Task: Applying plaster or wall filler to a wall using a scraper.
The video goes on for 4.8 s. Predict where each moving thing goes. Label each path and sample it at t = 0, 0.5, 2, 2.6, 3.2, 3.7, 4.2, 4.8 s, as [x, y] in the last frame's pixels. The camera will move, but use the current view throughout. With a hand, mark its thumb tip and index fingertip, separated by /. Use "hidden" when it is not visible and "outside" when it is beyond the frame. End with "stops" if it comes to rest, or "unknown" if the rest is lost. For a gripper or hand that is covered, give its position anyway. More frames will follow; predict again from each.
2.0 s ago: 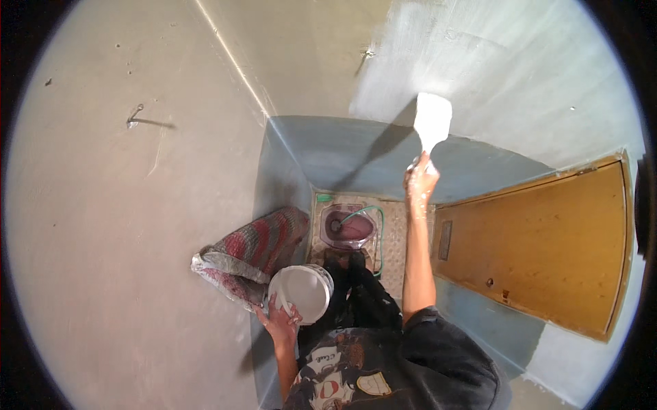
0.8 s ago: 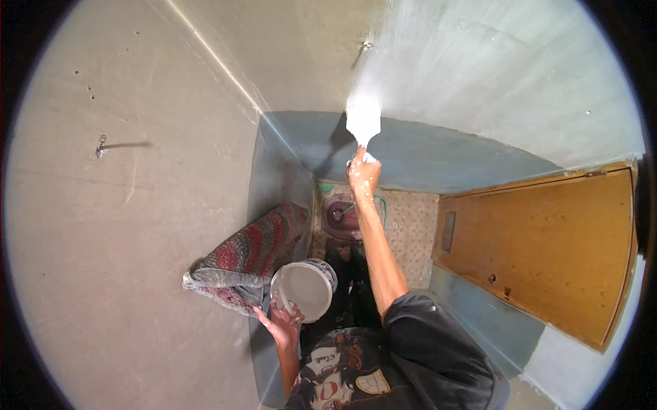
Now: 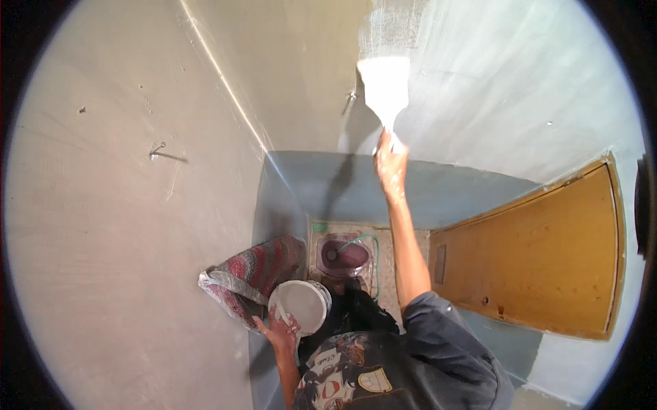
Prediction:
wide white paint brush: [386, 96] [373, 155] [396, 112] [419, 2] outside outside [388, 184] [330, 286]
small white paint bucket: [300, 306] [300, 311] [299, 315] [301, 312] [307, 304] [309, 298] [313, 296] [326, 293]
left hand: [250, 315]/[277, 303] [252, 312]/[278, 299] [253, 316]/[277, 303] [261, 309]/[284, 297] [264, 302]/[287, 289] [269, 299]/[288, 286] [273, 293]/[290, 279] [309, 276]/[325, 276]
right hand: [386, 128]/[381, 146] [374, 169]/[368, 185] [400, 132]/[399, 151] outside unknown

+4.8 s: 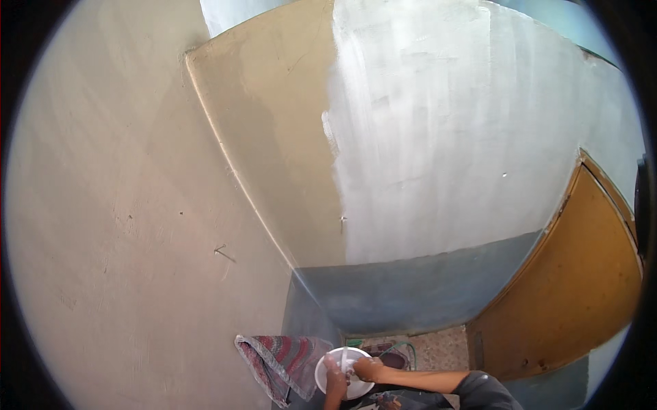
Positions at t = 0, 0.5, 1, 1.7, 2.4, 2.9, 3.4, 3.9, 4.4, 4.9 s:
wide white paint brush: [350, 370] [363, 377] [359, 373] [337, 371] [341, 17] [347, 66] [323, 18] [306, 8] [337, 107] [307, 36]
small white paint bucket: [344, 372] [350, 378] [355, 376] [335, 374] [334, 371] [327, 376] [327, 377] stops
left hand: [327, 356]/[344, 360] [366, 373]/[355, 362] [364, 386]/[352, 373] [297, 385]/[304, 369] [301, 367]/[303, 360] [291, 371]/[303, 365] [288, 368]/[303, 362] [294, 371]/[311, 363] stops
right hand: [357, 371]/[358, 367] [356, 378]/[352, 369] [359, 373]/[357, 369] [339, 377]/[348, 373] [345, 31]/[347, 51] [367, 85]/[370, 105] [355, 39]/[355, 43] [346, 15]/[349, 20] [374, 117]/[376, 123] [341, 46]/[343, 51]

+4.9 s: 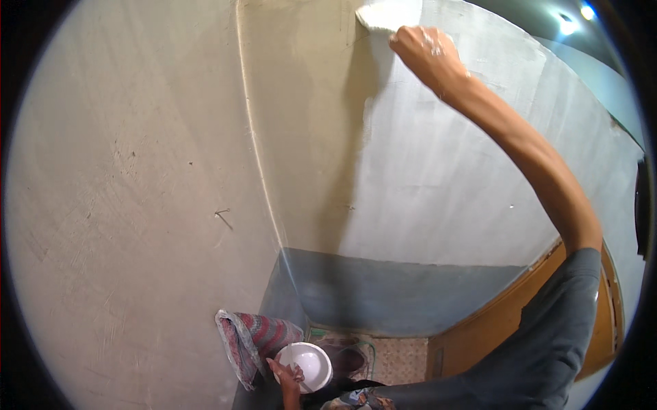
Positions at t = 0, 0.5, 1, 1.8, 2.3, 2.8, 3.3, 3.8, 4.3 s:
wide white paint brush: [386, 19] [381, 147] [379, 39] [386, 179] [373, 105] [376, 144] [377, 178] [381, 38] [410, 44]
left hand: [264, 358]/[282, 352] [258, 363]/[275, 357] [254, 365]/[273, 358] [257, 361]/[276, 354] [253, 363]/[272, 354] stops
right hand: [415, 41]/[416, 47] [419, 165]/[416, 171] [401, 34]/[405, 36] [408, 214]/[405, 216] [396, 105]/[394, 104] [404, 27]/[394, 13] [393, 210]/[391, 213] [409, 46]/[405, 43] [431, 86]/[427, 85]

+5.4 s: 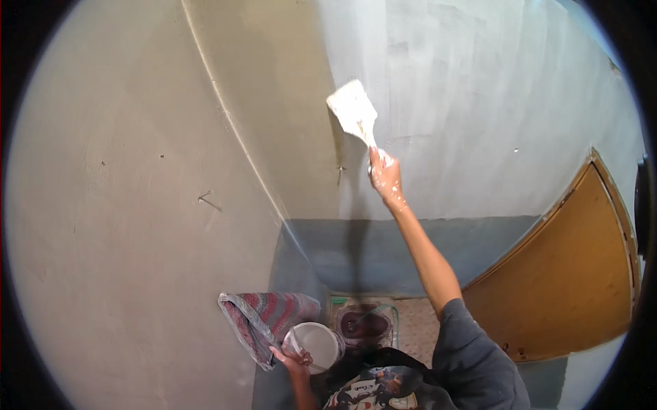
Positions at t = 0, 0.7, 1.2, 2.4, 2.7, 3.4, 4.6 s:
wide white paint brush: [356, 115] [355, 239] [366, 232] [371, 7] outside outside [338, 342]
small white paint bucket: [313, 347] [316, 359] [319, 360] [311, 350] [309, 351] [311, 351] [327, 338]
left hand: [266, 348]/[287, 337] [271, 360]/[293, 355] [273, 363]/[295, 357] [274, 349]/[296, 344] [274, 352]/[297, 347] [277, 353]/[297, 346] [299, 336]/[301, 326]
right hand: [370, 148]/[369, 164] [359, 257]/[358, 268] [368, 252]/[364, 262] [386, 30]/[378, 49] outside outside [350, 349]/[356, 347]

